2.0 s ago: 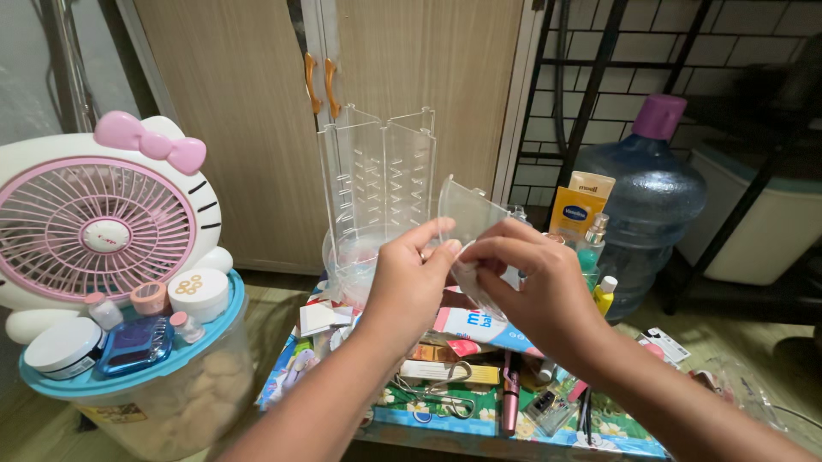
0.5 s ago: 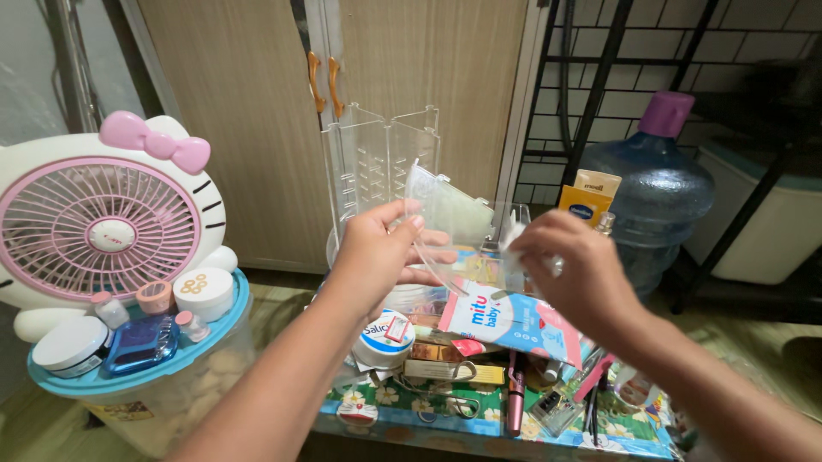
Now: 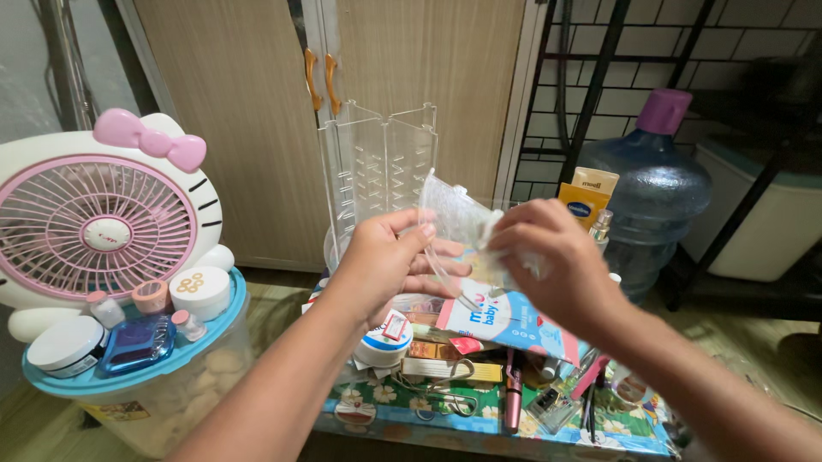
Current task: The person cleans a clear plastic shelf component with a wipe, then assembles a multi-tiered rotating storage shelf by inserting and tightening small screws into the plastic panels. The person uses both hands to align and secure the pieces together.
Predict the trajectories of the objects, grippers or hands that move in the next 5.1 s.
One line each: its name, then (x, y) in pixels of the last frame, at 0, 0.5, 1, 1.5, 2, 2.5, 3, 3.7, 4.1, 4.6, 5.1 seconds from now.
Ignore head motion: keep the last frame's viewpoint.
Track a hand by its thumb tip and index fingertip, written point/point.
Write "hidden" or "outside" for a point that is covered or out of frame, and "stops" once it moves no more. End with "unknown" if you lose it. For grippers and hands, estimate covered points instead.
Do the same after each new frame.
clear plastic quarter-round tray: (456, 231) (488, 284) (466, 240) (462, 230) (509, 295) (458, 240) (471, 244) (479, 262) (515, 302) (507, 318) (497, 294)
white wet wipe: (501, 239) (511, 244) (568, 211) (526, 243) (504, 238) (484, 268) (460, 273) (501, 245) (520, 232) (512, 268) (548, 205)
left hand: (427, 227)/(439, 218) (468, 269)/(480, 258) (430, 230)/(438, 218) (430, 227)/(434, 214) (491, 274)/(508, 267) (419, 232)/(426, 221) (441, 244)/(447, 234) (458, 254)/(480, 257) (493, 296)/(504, 279) (495, 297)/(509, 306) (466, 260)/(477, 276)
right hand: (500, 258)/(494, 248) (507, 253)/(509, 241) (564, 218)/(569, 202) (525, 252)/(518, 239) (503, 245)/(508, 230) (499, 279)/(490, 271) (473, 295)/(464, 284) (473, 287)/(469, 273) (527, 244)/(534, 232) (521, 278)/(508, 266) (564, 198)/(548, 192)

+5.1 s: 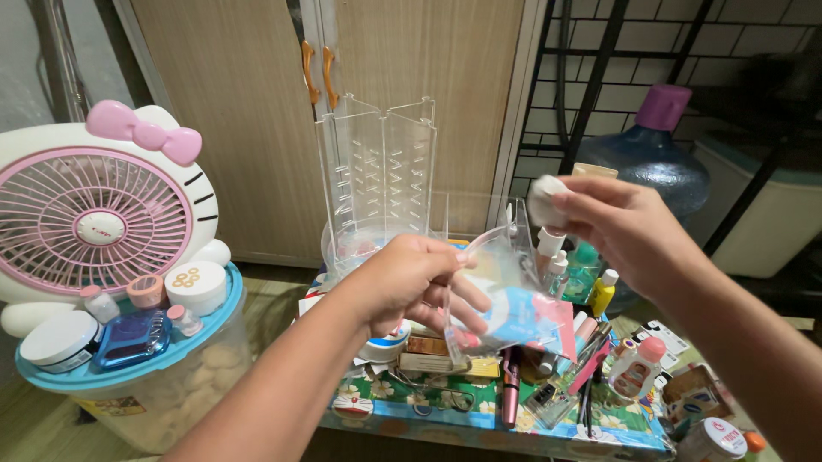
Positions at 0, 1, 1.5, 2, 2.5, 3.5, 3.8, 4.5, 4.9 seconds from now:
clear plastic quarter-round tray: (495, 290) (493, 332) (496, 320) (493, 325) (496, 306) (493, 296) (498, 287) (492, 298) (494, 283)
white wet wipe: (546, 200) (491, 277) (524, 266) (496, 270) (503, 269) (518, 272) hidden hidden hidden
left hand: (463, 256)/(475, 272) (484, 284)/(487, 310) (483, 277)/(497, 289) (483, 279)/(484, 309) (485, 253)/(469, 237) (481, 248)/(471, 222) (480, 240)/(465, 210) (482, 253)/(474, 223) (474, 246)/(457, 227)
right hand: (562, 193)/(546, 187) (499, 299)/(495, 279) (528, 283)/(519, 261) (487, 270)/(478, 257) (501, 265)/(489, 248) (497, 272)/(484, 252) (523, 247)/(514, 229) (502, 268)/(487, 247) (522, 247)/(513, 233)

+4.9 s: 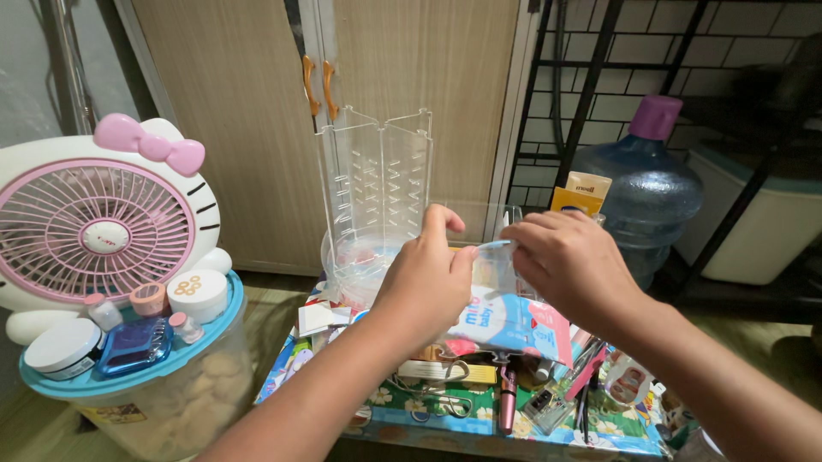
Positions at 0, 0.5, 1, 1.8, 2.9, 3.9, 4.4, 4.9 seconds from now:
clear plastic quarter-round tray: (488, 290) (491, 288) (492, 256) (468, 257) (460, 241) (473, 245) (467, 239) (471, 260)
white wet wipe: hidden (506, 249) (522, 237) (535, 226) (479, 256) (477, 262) (458, 265) (476, 260)
left hand: (468, 254)/(452, 236) (471, 250)/(453, 226) (468, 232)/(452, 215) (440, 241)/(444, 236) (434, 245)/(428, 223) (464, 251)/(475, 227) (450, 249)/(451, 221) (456, 259)/(461, 235)
right hand: (516, 256)/(507, 241) (514, 256)/(506, 238) (530, 221)/(513, 243) (544, 218)/(550, 205) (494, 272)/(476, 262) (473, 266)/(474, 253) (468, 288)/(460, 276) (484, 264)/(474, 250)

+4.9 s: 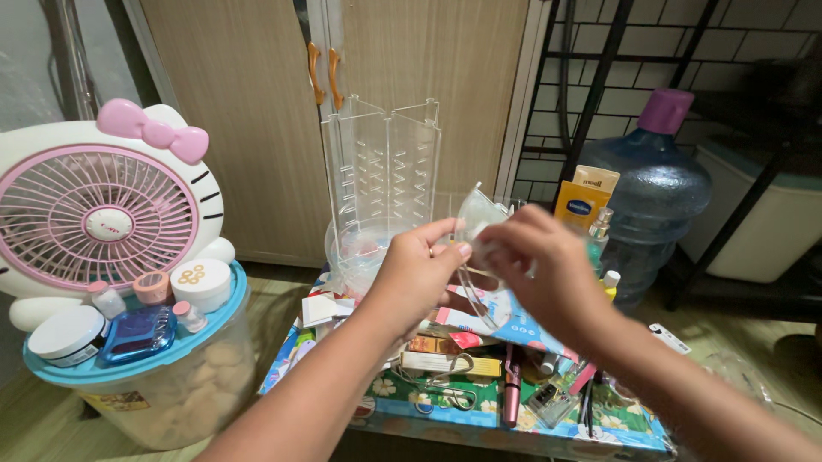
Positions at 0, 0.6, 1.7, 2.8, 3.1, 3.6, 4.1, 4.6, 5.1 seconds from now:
clear plastic quarter-round tray: (480, 250) (478, 245) (466, 227) (522, 281) (518, 286) (512, 272) (481, 254) (462, 248) (450, 245)
white wet wipe: (487, 250) (471, 251) (487, 243) (529, 239) (526, 245) (524, 234) (504, 228) (445, 268) (445, 253)
left hand: (466, 250)/(470, 225) (467, 246)/(475, 225) (439, 234)/(436, 212) (487, 268)/(495, 249) (480, 266)/(486, 247) (483, 259)/(490, 236) (466, 209)/(471, 233) (430, 216)/(462, 221) (427, 206)/(464, 208)
right hand: (495, 254)/(485, 241) (477, 270)/(472, 254) (493, 256)/(487, 244) (527, 224)/(519, 246) (528, 230)/(517, 248) (529, 229)/(512, 232) (498, 236)/(491, 197) (459, 290)/(435, 251) (438, 320)/(440, 228)

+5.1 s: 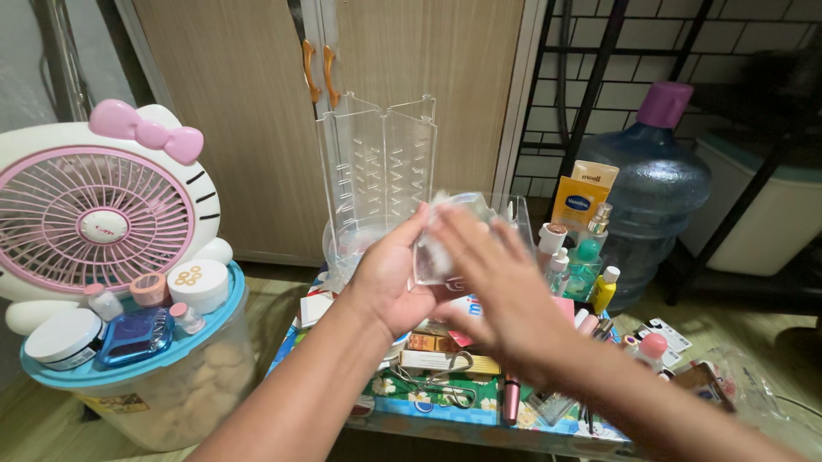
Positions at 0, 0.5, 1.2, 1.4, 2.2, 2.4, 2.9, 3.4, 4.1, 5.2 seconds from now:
clear plastic quarter-round tray: (447, 241) (452, 235) (448, 232) (438, 232) (455, 257) (448, 250) (454, 260) (468, 260) (469, 231) (449, 233)
white wet wipe: (442, 250) (467, 214) (419, 285) (460, 233) (479, 231) (439, 265) (459, 248) (496, 219) (489, 246) (434, 257)
left hand: (423, 202)/(461, 203) (419, 189)/(472, 205) (412, 203)/(448, 217) (403, 193)/(437, 197) (435, 222)/(469, 220) (428, 215)/(461, 224) (440, 208)/(480, 214) (445, 223)/(481, 224) (441, 218)/(450, 221) (418, 229)/(439, 211)
right hand: (435, 318)/(437, 224) (464, 273)/(466, 201) (422, 338)/(415, 259) (461, 289)/(455, 218) (472, 274)/(474, 205) (437, 322)/(438, 237) (454, 295)/(455, 217) (509, 244)/(502, 202) (510, 236)/(494, 238) (451, 314)/(434, 260)

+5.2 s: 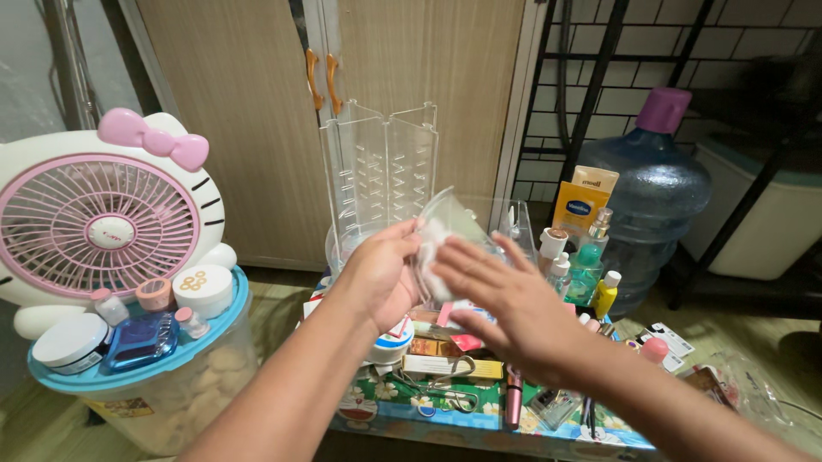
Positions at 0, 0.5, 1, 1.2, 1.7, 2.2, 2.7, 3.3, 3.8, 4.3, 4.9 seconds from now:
clear plastic quarter-round tray: (450, 237) (430, 252) (432, 263) (431, 262) (437, 263) (442, 265) (425, 271) (384, 261) (390, 260) (397, 268) (394, 259)
white wet wipe: (434, 261) (425, 272) (428, 280) (465, 254) (473, 258) (478, 265) (452, 288) (547, 275) (560, 288) hidden hidden
pink and blue Mitu baby wipes pack: (501, 318) (501, 318) (501, 318) (501, 318) (501, 318) (501, 318) (501, 318) (501, 318) (501, 318) (512, 281) (552, 251)
left hand: (419, 233)/(440, 216) (410, 244)/(429, 230) (418, 253)/(434, 243) (399, 252)/(406, 246) (407, 257)/(415, 251) (416, 263)/(419, 252) (404, 270)/(424, 278) (370, 250)/(368, 259) (385, 262)/(372, 256) (393, 268)/(386, 269) (385, 260)/(375, 254)
right hand: (451, 317)/(435, 263) (442, 335)/(429, 281) (444, 329)/(432, 286) (482, 294)/(470, 261) (487, 298)/(473, 262) (488, 294)/(477, 263) (463, 313)/(452, 294) (562, 248)/(553, 253) (563, 271)/(564, 262) (523, 331)/(510, 314) (563, 254)/(552, 237)

